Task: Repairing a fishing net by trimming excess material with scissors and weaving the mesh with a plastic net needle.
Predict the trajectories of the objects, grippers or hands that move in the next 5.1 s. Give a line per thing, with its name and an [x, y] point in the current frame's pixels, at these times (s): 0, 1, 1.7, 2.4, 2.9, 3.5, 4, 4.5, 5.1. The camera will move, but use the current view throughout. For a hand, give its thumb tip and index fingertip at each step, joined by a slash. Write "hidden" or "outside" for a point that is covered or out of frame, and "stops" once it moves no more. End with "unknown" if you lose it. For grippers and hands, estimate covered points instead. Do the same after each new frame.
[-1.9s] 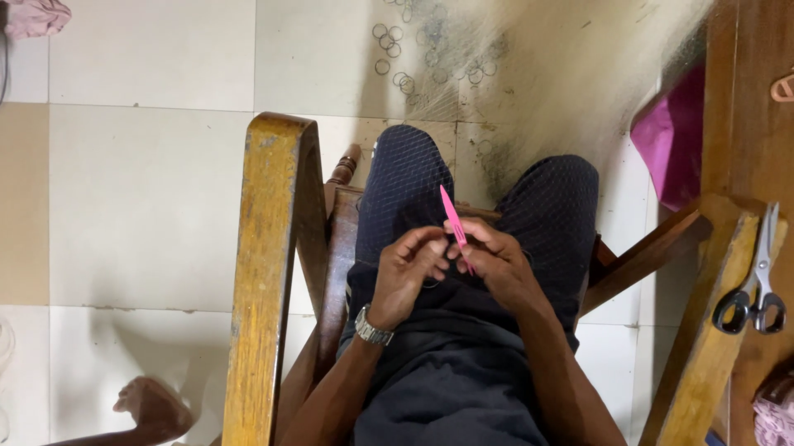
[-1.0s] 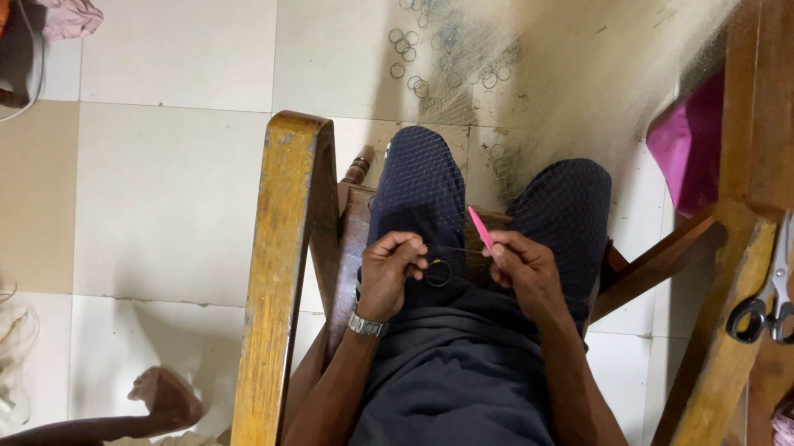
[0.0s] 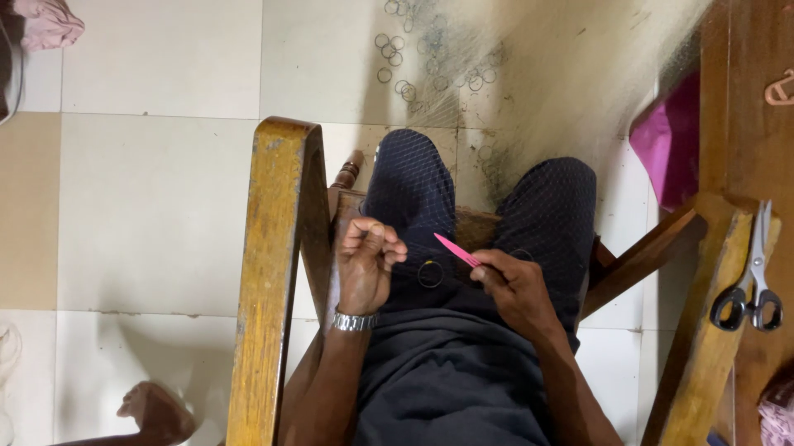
pink plastic net needle: [469, 259] [649, 202] [534, 215] [489, 237] [478, 237] [466, 242] [492, 237] [537, 290] [573, 280]
left hand: [377, 227]/[377, 228] [415, 262]/[414, 266] [414, 240]/[415, 242] [423, 232]/[422, 232] [421, 232]/[421, 233] [419, 234]/[418, 235] [421, 234]/[419, 235] [435, 244]/[435, 249] [442, 293]/[443, 296]
right hand: [475, 272]/[464, 263] [622, 202]/[593, 179] [535, 225]/[528, 213] [496, 243]/[488, 235] [488, 243]/[483, 241] [479, 247]/[475, 247] [503, 247]/[497, 242] [543, 300]/[535, 290] [569, 288]/[568, 279]

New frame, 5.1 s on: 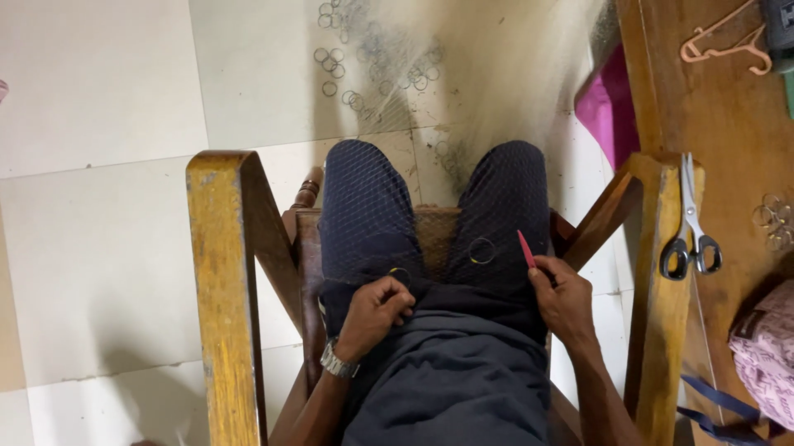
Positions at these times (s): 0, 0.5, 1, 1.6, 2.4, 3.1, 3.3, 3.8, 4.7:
pink plastic net needle: [530, 259] [516, 245] [498, 276] stops
black-handled scissors: [690, 224] [690, 224] [695, 233] [686, 242] [456, 251] [453, 245] [445, 245] [437, 241] [443, 250]
translucent fishing net with metal rings: [431, 219] [434, 218] [437, 221] [425, 223] [416, 223] stops
left hand: [409, 294]/[411, 297] [402, 292]/[404, 296] [405, 291]/[406, 299] [416, 271]/[418, 281] [421, 278]/[421, 280] stops
right hand: [531, 267]/[528, 258] [515, 250]/[520, 239] [695, 265]/[711, 230] [682, 284]/[676, 244] [480, 275]/[471, 249] [476, 268]/[471, 247] [468, 265]/[463, 243] [455, 262]/[452, 240] [460, 273]/[459, 249]

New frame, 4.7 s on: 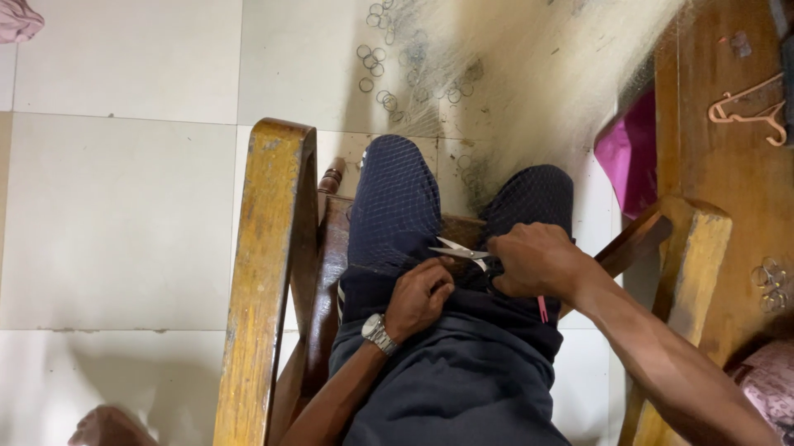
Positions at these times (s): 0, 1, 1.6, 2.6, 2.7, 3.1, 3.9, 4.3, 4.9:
black-handled scissors: [476, 256] [474, 249] [500, 283] [476, 289] [477, 288] [477, 279] [514, 301] [729, 294] [710, 274]
translucent fishing net with metal rings: [455, 224] [455, 224] [454, 226] [461, 226] [462, 226] [462, 225] [463, 228] [468, 230] [481, 234]
left hand: [452, 283]/[452, 286] [452, 285]/[452, 285] [447, 277]/[448, 277] [441, 246]/[448, 250] [442, 247]/[449, 250] [443, 249]/[449, 251] [433, 249]/[441, 249] [439, 259]/[439, 251] [408, 258]/[411, 266]
right hand: [495, 280]/[494, 258] [492, 264]/[497, 252] [515, 312]/[503, 306] [483, 315]/[479, 314] [483, 313]/[480, 314] [479, 297]/[484, 302] [524, 332]/[511, 315] [722, 316]/[752, 294] [711, 310]/[739, 304]

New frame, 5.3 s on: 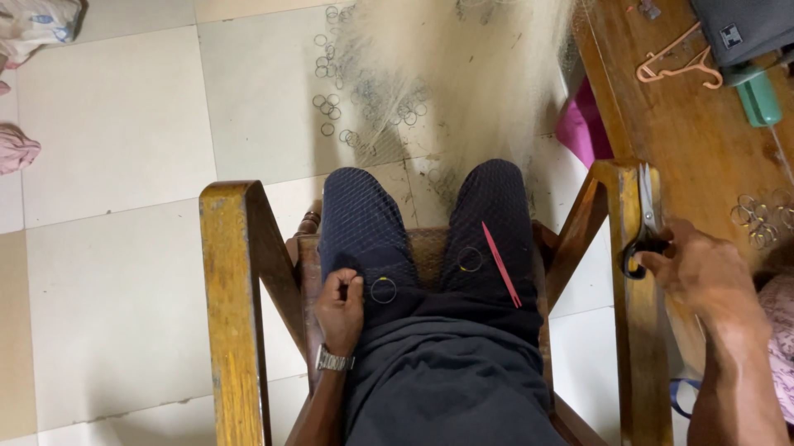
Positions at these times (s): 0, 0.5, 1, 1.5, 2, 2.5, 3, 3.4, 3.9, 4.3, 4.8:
pink plastic net needle: [501, 264] [495, 255] [560, 241] [467, 256] [446, 264] [463, 259] [473, 274] [481, 286] [467, 266] [492, 251] [430, 278]
left hand: [355, 277]/[355, 276] [350, 274]/[351, 271] [386, 302]/[374, 265] [389, 288]/[371, 265] [387, 279]/[363, 260] [376, 268]/[359, 253] [357, 261]/[346, 252] [349, 285]/[355, 279] [395, 286]/[403, 271] [407, 286]/[411, 279] [428, 291]/[435, 268]
right hand: [636, 256]/[658, 241] [492, 264]/[506, 244] [552, 257]/[555, 248] [466, 263]/[467, 260] [452, 273]/[452, 256] [464, 262]/[458, 254] [472, 276]/[465, 269] [473, 301]/[471, 282] [466, 285]/[454, 266] [487, 253]/[480, 252] [447, 289]/[447, 287]

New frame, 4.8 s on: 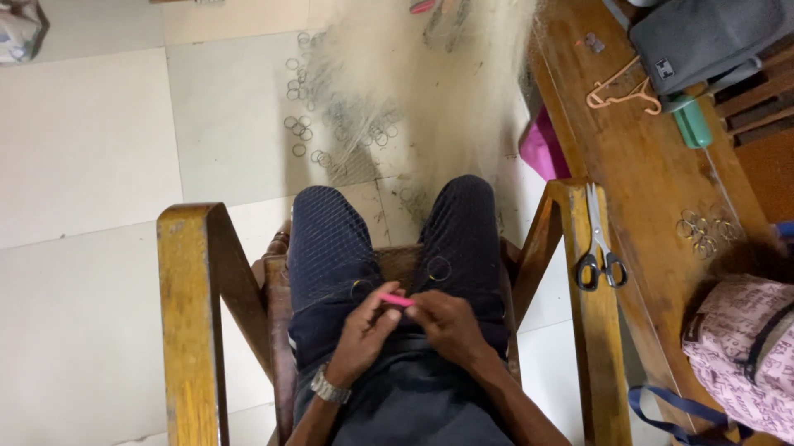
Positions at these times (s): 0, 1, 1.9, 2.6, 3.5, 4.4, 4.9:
pink plastic net needle: [399, 300] [289, 320] [263, 328] [286, 308] [290, 294] [269, 283] [280, 277]
left hand: [394, 313]/[402, 290] [262, 302]/[296, 288] [245, 308]/[274, 288] [282, 300]/[295, 289] [293, 304]/[306, 285] [278, 293]/[287, 273] [292, 290]/[286, 267]
right hand: [414, 310]/[414, 308] [449, 322]/[448, 328] [475, 318]/[476, 324] [484, 311]/[488, 321] [471, 316]/[485, 328] [335, 345]/[322, 351] [346, 321]/[336, 325]

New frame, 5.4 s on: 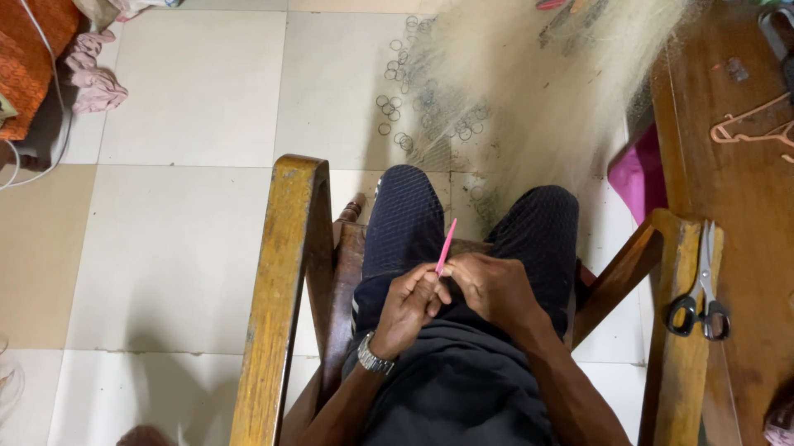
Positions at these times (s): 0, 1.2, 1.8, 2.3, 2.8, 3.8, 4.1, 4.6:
pink plastic net needle: [443, 254] [436, 264] [489, 287] [523, 263] [520, 262] [554, 251] [553, 239] [565, 234]
left hand: [433, 271]/[452, 267] [432, 282]/[443, 280] [467, 309]/[470, 310] [440, 300]/[443, 301] [427, 282]/[429, 282] [422, 259]/[427, 264] [424, 262]/[428, 266] [424, 256]/[431, 262]
right hand: [445, 269]/[443, 268] [468, 289]/[466, 300] [488, 282]/[470, 282] [536, 253]/[522, 245] [524, 250]/[510, 236] [555, 245]/[545, 233] [553, 237]/[550, 226] [565, 233]/[562, 219]

